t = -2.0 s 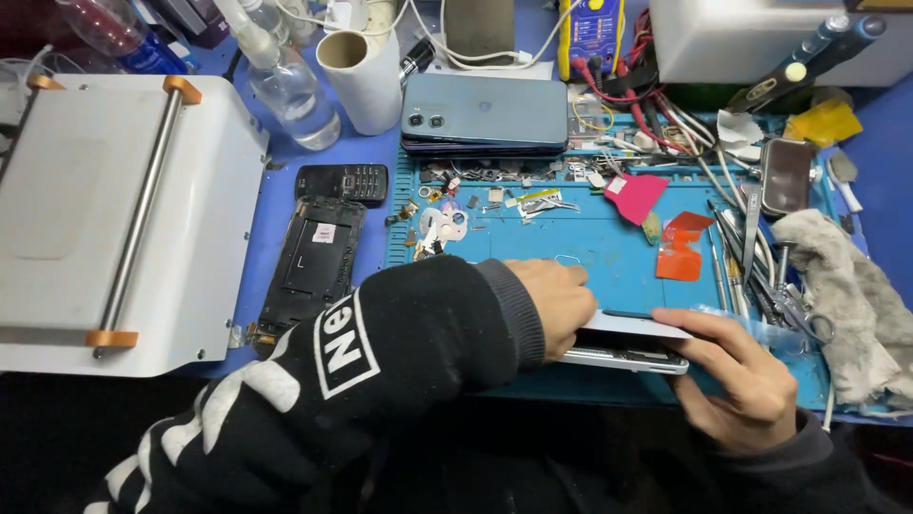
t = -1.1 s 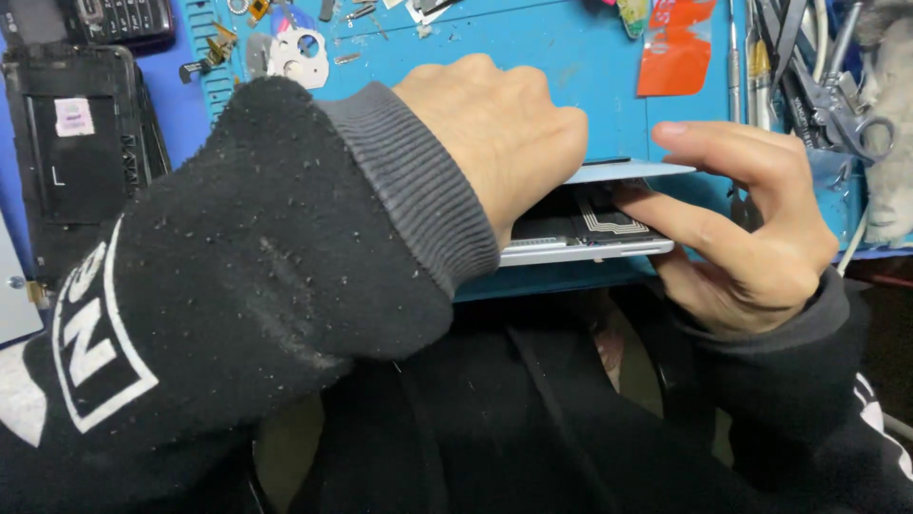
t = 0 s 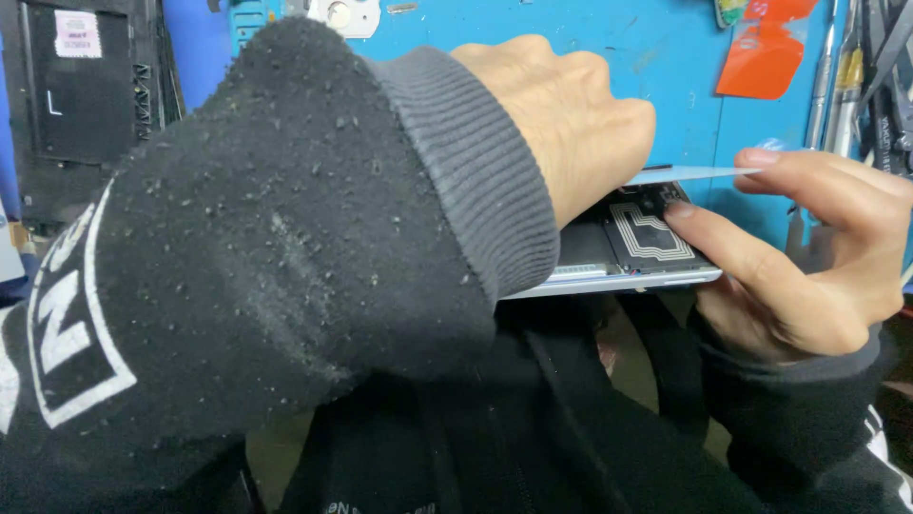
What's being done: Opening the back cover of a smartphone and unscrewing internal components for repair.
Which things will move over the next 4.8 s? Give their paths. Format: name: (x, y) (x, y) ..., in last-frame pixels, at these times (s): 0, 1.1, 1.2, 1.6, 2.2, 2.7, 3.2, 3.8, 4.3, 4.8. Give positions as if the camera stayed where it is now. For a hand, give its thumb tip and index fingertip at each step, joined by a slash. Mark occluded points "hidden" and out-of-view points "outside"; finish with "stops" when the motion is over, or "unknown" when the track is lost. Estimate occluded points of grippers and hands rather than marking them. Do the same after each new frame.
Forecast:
smartphone back cover: (663, 174) (662, 178) (665, 174) (599, 183) (550, 172) (566, 176) (600, 113) (593, 98) stops
smartphone body with exposed internals: (592, 257) (577, 262) (572, 261) (553, 253) (525, 260) (533, 271) (564, 214) (563, 191) stops
left hand: (568, 201)/(604, 138) (555, 214)/(594, 165) (543, 224)/(585, 170) (447, 214)/(474, 164) (428, 216)/(392, 113) (415, 220)/(387, 131) (448, 157)/(408, 40) (442, 150)/(366, 34) (438, 145)/(359, 32) (431, 151)/(352, 40)
right hand: (699, 241)/(680, 212) (677, 274)/(659, 244) (681, 271)/(661, 242) (649, 284)/(660, 243) (702, 293)/(719, 241) (685, 195)/(696, 160) (707, 153)/(726, 117) (806, 234)/(809, 216) (617, 256)/(605, 174) (832, 258)/(849, 210)

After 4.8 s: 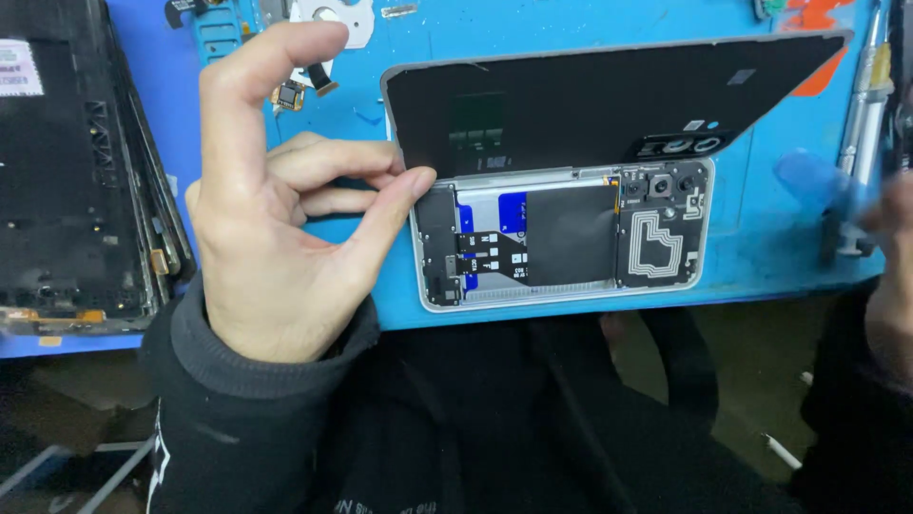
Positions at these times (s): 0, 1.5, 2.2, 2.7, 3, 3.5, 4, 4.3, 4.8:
smartphone back cover: (592, 107) (593, 102) (601, 111) (604, 117) (609, 104) (661, 150) (372, 261) (298, 276) (285, 270)
smartphone body with exposed internals: (562, 236) (565, 235) (566, 239) (565, 241) (566, 248) (566, 248) (566, 248) (566, 248) (564, 260)
left hand: (412, 173)/(305, 57) (419, 180)/(398, 165) (418, 178)/(400, 172) (417, 179)/(397, 162) (416, 175)/(403, 153) (432, 284)/(396, 244) (375, 407)/(384, 340) (321, 416)/(324, 346) (327, 404)/(327, 338)
right hand: (845, 253)/(864, 201) (746, 144)/(756, 156) (748, 159)/(759, 156) (749, 159)/(761, 160) (763, 158)/(771, 144) (856, 202)/(862, 135) (445, 111)/(373, 45) (523, 384)/(476, 194) (570, 337)/(537, 223)

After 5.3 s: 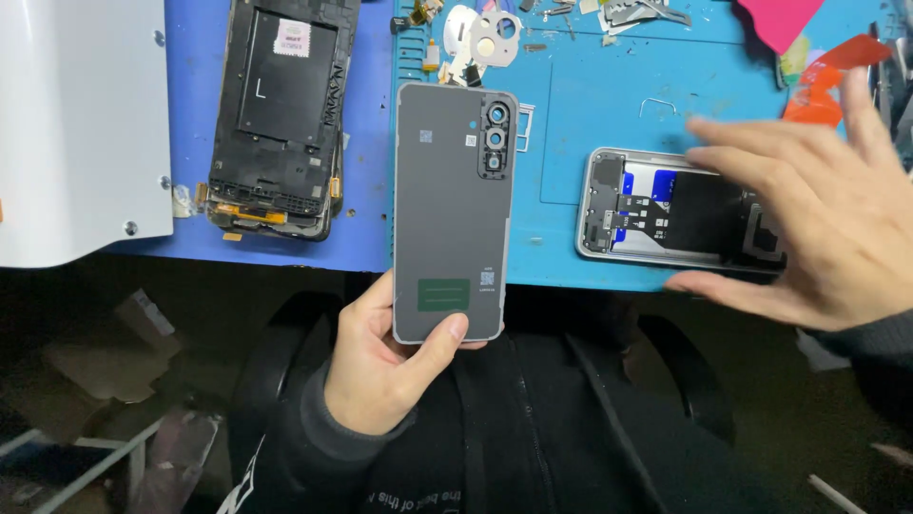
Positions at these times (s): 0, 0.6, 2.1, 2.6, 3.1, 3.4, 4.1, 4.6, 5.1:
smartphone back cover: (454, 211) (450, 227) (512, 199) (527, 206) (522, 215) (525, 200) (544, 191) (540, 138) (540, 138)
smartphone body with exposed internals: (685, 211) (693, 236) (693, 236) (693, 236) (693, 236) (693, 236) (693, 236) (693, 236) (733, 223)
SIM card tray: (525, 127) (530, 124) (511, 176) (520, 139) stops
left hand: (462, 319)/(465, 271) (453, 331)/(463, 289) (492, 419)/(437, 264) (440, 338)/(423, 331) (485, 321)/(469, 269) (479, 307)/(464, 264) (537, 302)/(499, 240) (564, 300)/(544, 234) (624, 291)/(638, 158)
right hand: (683, 279)/(711, 148) (536, 147)/(550, 95) (519, 181)/(528, 136) unknown

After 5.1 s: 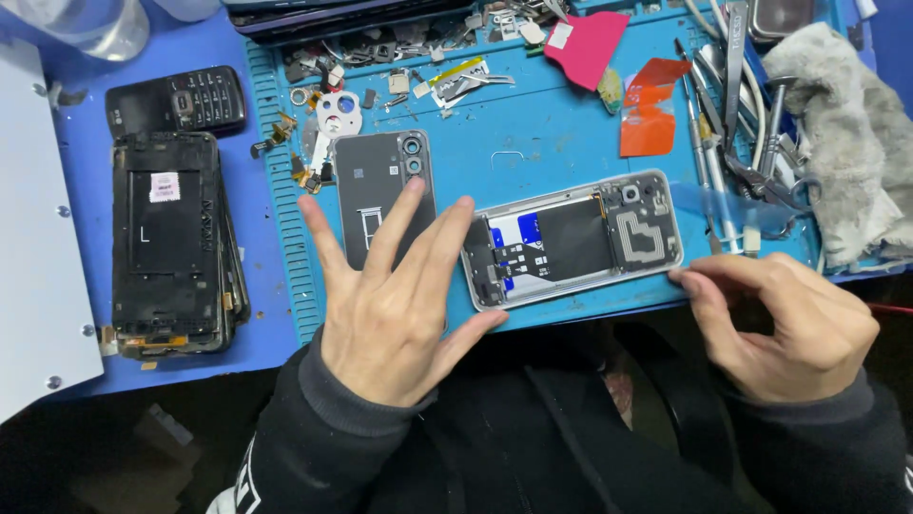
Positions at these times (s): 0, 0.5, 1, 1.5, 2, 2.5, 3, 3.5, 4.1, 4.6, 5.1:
smartphone body with exposed internals: (571, 241) (552, 236) (485, 240) (485, 240) (537, 222) (574, 230) (557, 298) (624, 317) (569, 264) (578, 260) (578, 260)
small bent metal wire: (506, 156) (506, 156) (505, 105) (504, 50) (514, 94) stops
translucent blue plastic strip: (730, 208) (730, 208) (730, 208) (730, 208) (730, 208) (730, 208) (730, 208) (730, 208) (687, 183) (650, 162) (635, 112)
left hand: (504, 323)/(462, 206) (496, 303)/(469, 228) (476, 303)/(454, 253) (455, 295)/(442, 265) (488, 304)/(464, 236) (520, 314)/(450, 219) (535, 412)/(416, 351) (522, 461)/(549, 455) (438, 323)/(430, 296) (428, 304)/(410, 291) (417, 309)/(400, 301)
right hand: (688, 271)/(699, 259) (552, 160)/(557, 138) (522, 144)/(524, 128) (534, 66)/(551, 55) (693, 126)/(711, 104) (687, 280)/(687, 263) (588, 367)/(540, 288) (676, 376)/(638, 274) (653, 276)/(587, 201) (619, 173)/(617, 144) (641, 165)/(631, 147)

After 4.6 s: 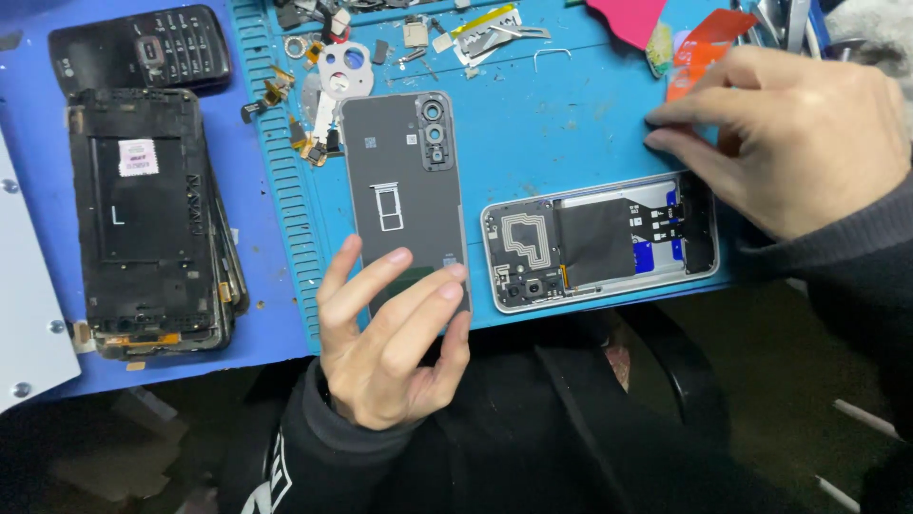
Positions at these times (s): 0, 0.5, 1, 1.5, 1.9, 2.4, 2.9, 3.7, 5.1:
translucent blue plastic strip: (699, 136) (684, 78) (624, 42) (664, 32) (699, 24) hidden hidden hidden hidden
pink plastic pry card: (628, 17) (628, 17) (633, 10) (640, 2) (643, 11) outside outside outside outside
left hand: (458, 300)/(447, 290) (447, 305)/(437, 302) (445, 320)/(452, 315) (437, 329)/(447, 322) (436, 329)/(446, 322) (439, 329)/(453, 316) (444, 331)/(456, 320) (441, 329)/(459, 316) (459, 344)/(469, 331)
right hand: (666, 148)/(666, 115) (694, 139)/(682, 118) (578, 56)/(587, 20) (645, 23)/outside (709, 2)/outside (672, 71)/(647, 41) (648, 63)/(631, 34) (719, 8)/outside outside

